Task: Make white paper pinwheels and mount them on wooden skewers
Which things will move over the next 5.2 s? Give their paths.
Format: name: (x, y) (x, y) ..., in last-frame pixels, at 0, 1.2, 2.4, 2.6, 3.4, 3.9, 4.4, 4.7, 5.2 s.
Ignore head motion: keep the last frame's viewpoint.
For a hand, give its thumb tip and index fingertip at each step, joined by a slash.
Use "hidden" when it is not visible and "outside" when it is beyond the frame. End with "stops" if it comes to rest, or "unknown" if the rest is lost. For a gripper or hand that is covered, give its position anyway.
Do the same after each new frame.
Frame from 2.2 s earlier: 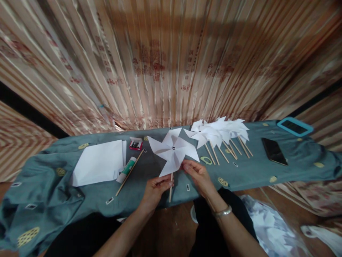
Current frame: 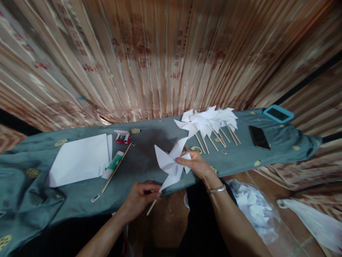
white paper pinwheel on a wooden skewer: (173, 164) (160, 143) (165, 146) (165, 147) (161, 145) (163, 146) (162, 145) (160, 145) (164, 147)
left hand: (162, 194)/(165, 193) (157, 174)/(159, 169) (160, 177)/(161, 172) (161, 178)/(161, 173) (158, 175)/(157, 170) (158, 177)/(158, 172) (157, 176)/(159, 172) (156, 176)/(157, 170) (159, 179)/(160, 174)
right hand: (175, 160)/(178, 161) (160, 175)/(156, 177) (189, 148)/(190, 141) (181, 150)/(181, 144) (196, 152)/(193, 150) (182, 153)/(183, 147) (160, 174)/(161, 176) (186, 158)/(183, 157) (176, 156)/(177, 146)

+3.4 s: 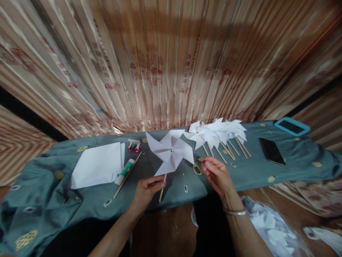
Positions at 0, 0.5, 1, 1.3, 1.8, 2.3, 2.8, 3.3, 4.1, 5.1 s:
left hand: (167, 184)/(166, 179) (167, 185)/(167, 180) (166, 184)/(168, 180) (165, 184)/(166, 179) (168, 187)/(169, 183) (168, 188)/(170, 183) (171, 189)/(171, 185) (169, 186)/(170, 181) (170, 186)/(171, 183) (172, 183)/(170, 178)
right hand: (204, 162)/(201, 161) (191, 163)/(191, 157) (170, 182)/(170, 184) (194, 168)/(191, 167) (184, 165)/(185, 156) (184, 165)/(184, 157) (186, 164)/(186, 155) (178, 181)/(176, 173) (178, 174)/(178, 161) (169, 175)/(169, 177)

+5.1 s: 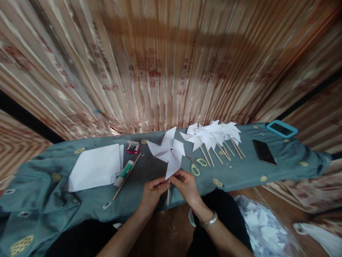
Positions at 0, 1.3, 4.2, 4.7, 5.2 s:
square white paper sheet: (98, 166) (98, 166) (96, 165) (93, 167) (144, 165)
left hand: (172, 184)/(170, 179) (121, 181)/(124, 173) unknown
right hand: (169, 176)/(169, 178) (160, 174)/(158, 174) (104, 176)/(104, 178) (97, 174)/(106, 178) (153, 161)/(157, 163)

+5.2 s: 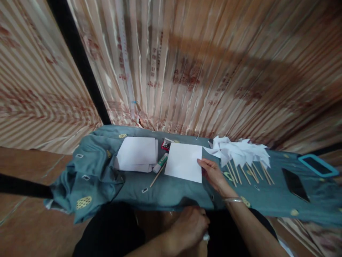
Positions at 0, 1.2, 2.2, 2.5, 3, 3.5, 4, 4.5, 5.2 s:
square white paper sheet: (184, 162) (198, 176) (191, 174) (191, 174) (190, 174) (193, 173) (195, 175) stops
right hand: (196, 161)/(195, 164) (207, 179)/(203, 174) (199, 172)/(199, 164) (198, 172)/(198, 164) (198, 171)/(198, 163) (198, 176)/(201, 164) (215, 177)/(219, 166) (215, 178)/(217, 167) (209, 179)/(207, 173)

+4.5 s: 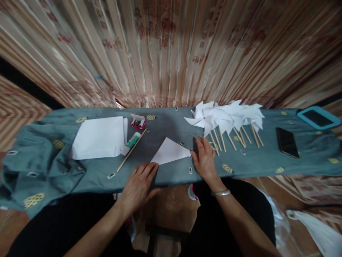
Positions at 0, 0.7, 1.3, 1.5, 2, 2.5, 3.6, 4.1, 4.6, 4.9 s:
square white paper sheet: (169, 152) (168, 152) (178, 138) (163, 147) (167, 158) (170, 161) (169, 160) (170, 161) (170, 160) (166, 160)
left hand: (158, 185)/(159, 166) (155, 169)/(154, 152) (157, 162)/(159, 146) (162, 166)/(171, 156) (161, 166)/(165, 167) (159, 173)/(163, 173) (158, 170)/(157, 170) (156, 168)/(149, 179) (164, 173)/(168, 159) (177, 189)/(179, 167)
right hand: (193, 151)/(196, 139) (186, 153)/(185, 147) (194, 151)/(192, 151) (177, 167)/(174, 166) (180, 164)/(171, 157) (184, 174)/(179, 172) (182, 161)/(185, 167) (185, 162)/(190, 170) (183, 162)/(188, 168) (182, 161)/(187, 167)

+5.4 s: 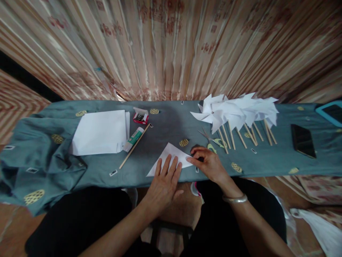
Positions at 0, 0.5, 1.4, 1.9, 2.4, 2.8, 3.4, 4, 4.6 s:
square white paper sheet: (169, 158) (170, 158) (172, 161) (177, 152) (174, 153) (172, 153) (183, 150) (177, 152) (177, 153)
left hand: (182, 188)/(183, 164) (181, 188)/(182, 164) (152, 191)/(156, 171) (150, 194)/(149, 175) (162, 183)/(162, 164) (162, 183)/(161, 165) (156, 178)/(152, 159) (160, 166)/(154, 149) (163, 167)/(156, 151)
right hand: (187, 157)/(193, 164) (188, 156)/(193, 163) (195, 161)/(194, 150) (200, 159)/(195, 150) (207, 161)/(200, 150) (174, 178)/(169, 165) (195, 165)/(198, 149) (192, 155)/(193, 141) (190, 157)/(188, 143)

